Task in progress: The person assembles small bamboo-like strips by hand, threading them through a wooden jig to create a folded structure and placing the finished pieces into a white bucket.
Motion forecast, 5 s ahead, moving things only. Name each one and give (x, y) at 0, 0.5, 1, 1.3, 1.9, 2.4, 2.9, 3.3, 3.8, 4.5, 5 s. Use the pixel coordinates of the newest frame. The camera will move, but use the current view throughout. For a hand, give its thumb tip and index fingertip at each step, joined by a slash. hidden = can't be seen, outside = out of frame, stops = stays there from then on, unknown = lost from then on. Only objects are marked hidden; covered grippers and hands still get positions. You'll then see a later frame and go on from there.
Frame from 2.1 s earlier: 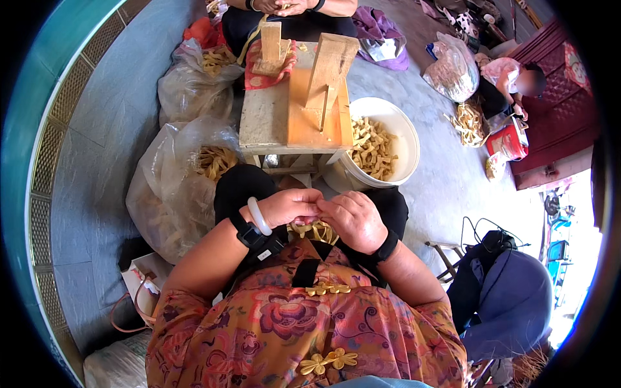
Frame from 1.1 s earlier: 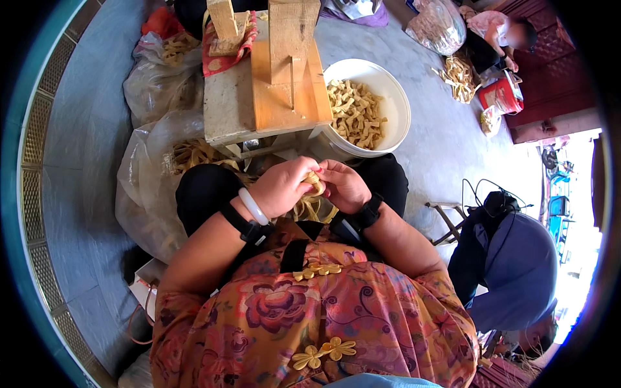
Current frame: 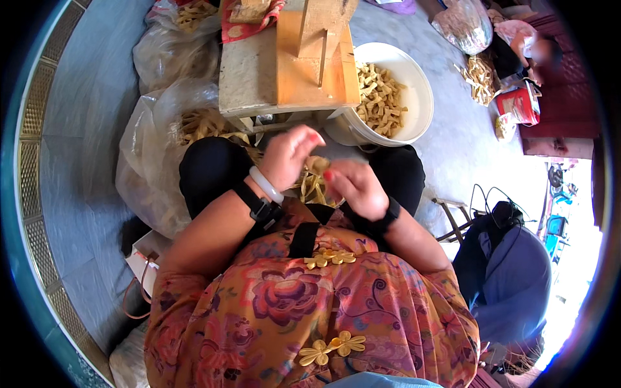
long pale yellow strip: (316, 166) (316, 163) (316, 66) (299, 101) (350, 177) (336, 143) (312, 92) (323, 76) (334, 118) (367, 139) (352, 166)
small knotted yellow piece: hidden hidden hidden (353, 114) (352, 131) (351, 147) (344, 113) hidden hidden hidden hidden
left hand: (317, 136)/(318, 141) (315, 133)/(315, 137) (298, 66)/(296, 75) (306, 118)/(293, 115) (337, 186)/(335, 175) (331, 155)/(346, 149) (324, 104)/(325, 95) (318, 83)/(314, 77) (317, 123)/(312, 115) (350, 146)/(346, 158) (352, 176)/(352, 170)
right hand: (328, 176)/(332, 190) (334, 174)/(340, 165) (343, 70)/(343, 66) (367, 119)/(365, 100) (346, 186)/(349, 175) (351, 169)/(336, 144) (348, 126)/(348, 109) (345, 88)/(346, 81) (376, 117)/(380, 88) (392, 134)/(389, 128) (360, 162)/(360, 162)

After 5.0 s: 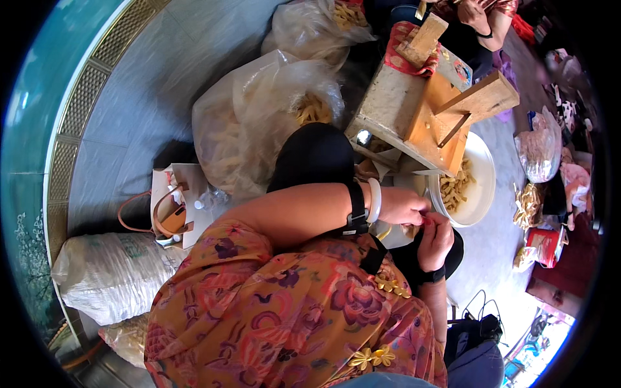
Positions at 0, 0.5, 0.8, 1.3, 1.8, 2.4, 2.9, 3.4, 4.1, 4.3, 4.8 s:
long pale yellow strip: (423, 217) (420, 204) (419, 190) (412, 197) (415, 189) (421, 155) (422, 186) (408, 209) (418, 193) (423, 192) (406, 208)
left hand: (420, 225)/(421, 220) (417, 201)/(427, 193) (415, 193)/(419, 190) (417, 170)/(413, 173) (411, 175)/(400, 186) (415, 145)/(402, 148) (420, 179)/(429, 179) (405, 213)/(413, 204) (414, 195)/(418, 192) (418, 191)/(420, 189) (420, 188)/(424, 184)
right hand: (430, 218)/(431, 217) (421, 215)/(426, 199) (415, 207)/(420, 199) (425, 210)/(414, 220) (428, 206)/(437, 200) (477, 180)/(486, 169) (414, 225)/(414, 213) (422, 202)/(418, 201) (418, 203)/(421, 200) (418, 206)/(414, 206) (405, 216)/(416, 213)

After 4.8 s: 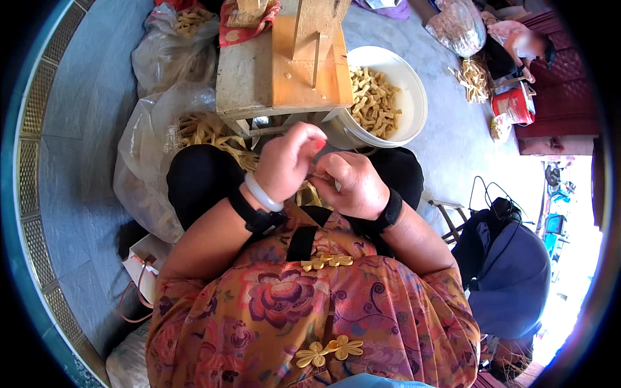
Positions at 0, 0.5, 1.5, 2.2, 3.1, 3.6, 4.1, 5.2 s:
long pale yellow strip: (312, 173) (314, 92) (338, 151) (331, 164) (310, 174) (314, 87) (322, 188) (324, 162)
left hand: (318, 143)/(318, 137) (297, 83)/(292, 96) (316, 165)/(336, 152) (320, 163)/(326, 151) (316, 141)/(317, 141) (298, 79)/(298, 88) (330, 164)/(327, 172) (320, 165)/(321, 155)
right hand: (318, 181)/(325, 173) (348, 96)/(345, 90) (334, 188)/(329, 180) (335, 174)/(333, 153) (319, 181)/(323, 176) (342, 94)/(343, 89) (335, 171)/(332, 161) (336, 168)/(331, 151)

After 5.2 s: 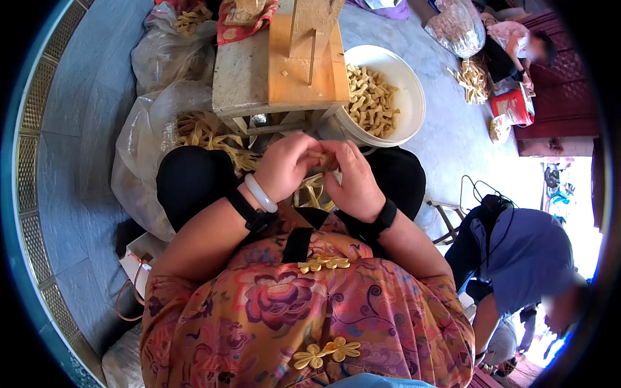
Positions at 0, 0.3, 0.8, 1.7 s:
long pale yellow strip: (319, 159) (320, 151) (309, 173) (315, 133)
left hand: (316, 163)/(316, 152) (315, 155)/(319, 153) (314, 148)/(314, 144) (301, 130)/(295, 134)
right hand: (332, 165)/(325, 148) (321, 166)/(327, 164) (316, 182)/(323, 172) (375, 118)/(377, 99)

